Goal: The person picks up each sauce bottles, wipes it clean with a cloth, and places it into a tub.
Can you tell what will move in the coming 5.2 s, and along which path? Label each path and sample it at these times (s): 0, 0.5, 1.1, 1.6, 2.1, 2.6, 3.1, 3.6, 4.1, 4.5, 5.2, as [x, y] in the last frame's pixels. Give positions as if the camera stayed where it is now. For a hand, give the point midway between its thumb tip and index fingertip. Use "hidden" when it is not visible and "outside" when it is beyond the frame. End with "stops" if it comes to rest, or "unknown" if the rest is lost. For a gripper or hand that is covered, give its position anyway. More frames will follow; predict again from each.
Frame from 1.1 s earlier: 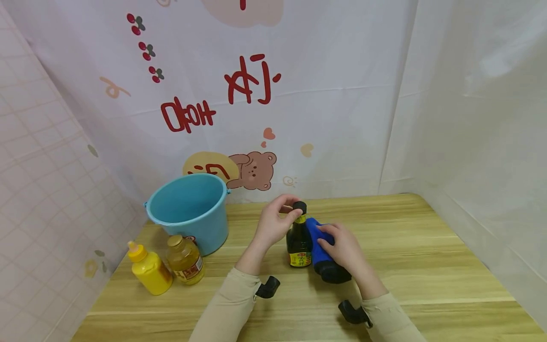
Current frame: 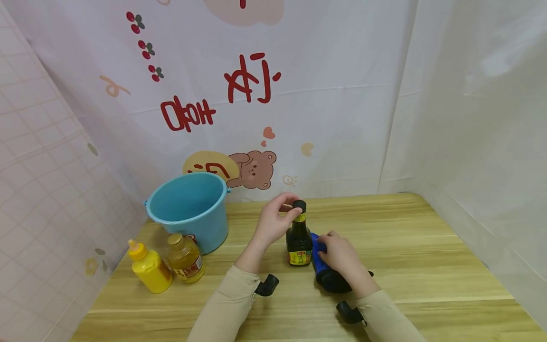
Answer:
blue and black cloth: [327, 263] [329, 237] [324, 230] [320, 235] [321, 242] [322, 248] [325, 253] [325, 260] [326, 266] [325, 266] [336, 254]
right hand: [319, 249] [324, 220] [321, 211] [316, 217] [314, 226] [316, 231] [319, 235] [319, 243] [317, 249] [317, 249] [333, 237]

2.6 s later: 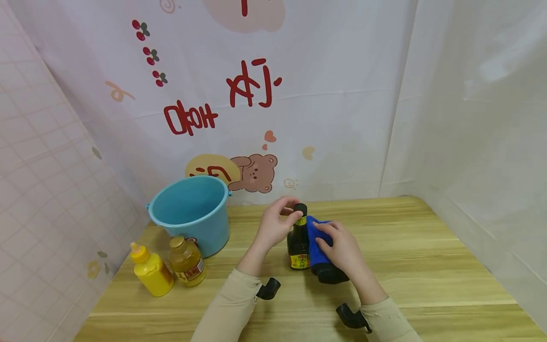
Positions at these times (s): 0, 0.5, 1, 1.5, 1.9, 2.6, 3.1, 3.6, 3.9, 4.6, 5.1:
blue and black cloth: [323, 250] [325, 255] [326, 262] [327, 268] [326, 268] [337, 256] [341, 252] [341, 253] [341, 252] [340, 252] [337, 245]
right hand: [316, 233] [320, 237] [320, 246] [318, 251] [318, 252] [333, 239] [338, 235] [339, 235] [339, 235] [337, 235] [333, 227]

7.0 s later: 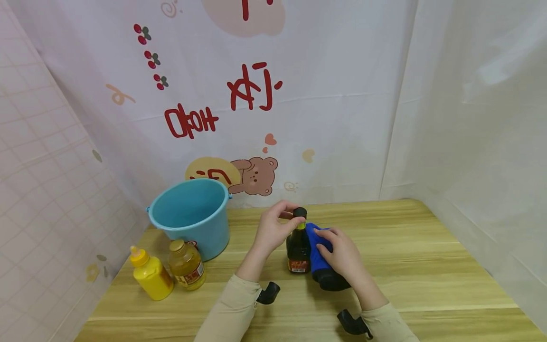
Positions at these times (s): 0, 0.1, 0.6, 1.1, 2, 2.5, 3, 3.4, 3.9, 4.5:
blue and black cloth: [324, 257] [324, 258] [325, 266] [330, 271] [323, 235] [319, 237] [319, 244] [321, 250] [323, 255] [325, 260]
right hand: [317, 240] [317, 240] [319, 250] [320, 253] [321, 217] [316, 218] [314, 226] [314, 231] [316, 237] [319, 242]

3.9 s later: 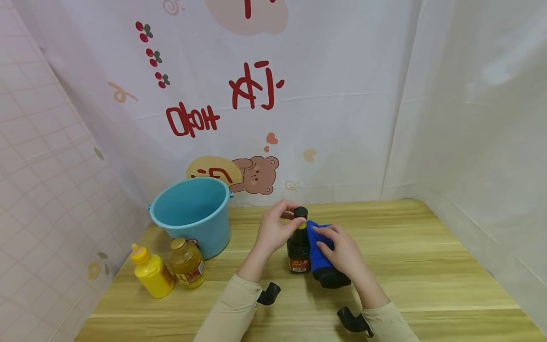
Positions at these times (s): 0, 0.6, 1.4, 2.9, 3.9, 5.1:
dark soy sauce bottle: [299, 244] [300, 245] [300, 245] [300, 246] [300, 246] [239, 176]
blue and black cloth: [324, 255] [326, 259] [325, 270] [342, 258] [358, 253] hidden
left hand: [304, 214] [304, 215] [304, 215] [304, 216] [305, 218] [227, 138]
right hand: [317, 237] [319, 241] [318, 252] [337, 240] [354, 236] unknown

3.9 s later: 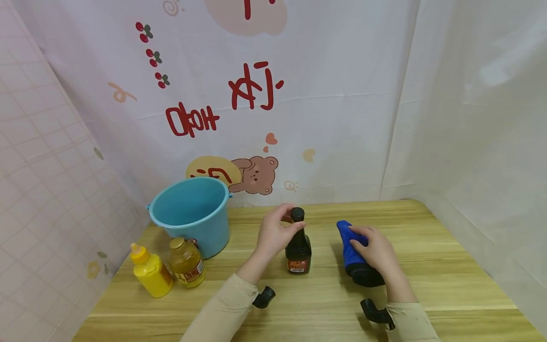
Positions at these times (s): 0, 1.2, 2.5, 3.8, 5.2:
dark soy sauce bottle: [298, 246] [238, 176] [204, 188] [210, 200] [210, 205]
left hand: [304, 218] [227, 138] [196, 155] [209, 187] [210, 187]

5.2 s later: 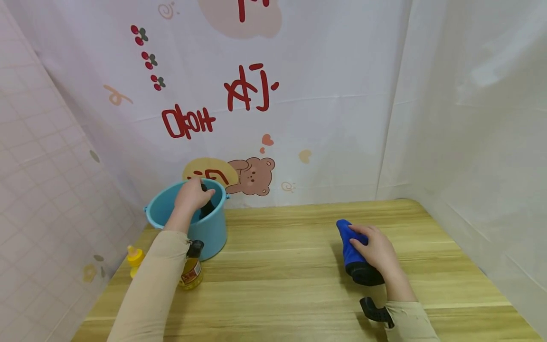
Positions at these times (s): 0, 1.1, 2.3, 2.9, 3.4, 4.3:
blue and black cloth: [356, 253] [355, 252] [355, 250] [349, 246] [346, 247] [344, 248]
golden oil bottle: [190, 271] [190, 271] [190, 271] [185, 260] [184, 260] [225, 247]
left hand: [207, 188] [199, 188] [170, 236] [175, 244] [176, 245] [222, 231]
right hand: [353, 235] [353, 234] [353, 233] [345, 229] [341, 230] [339, 231]

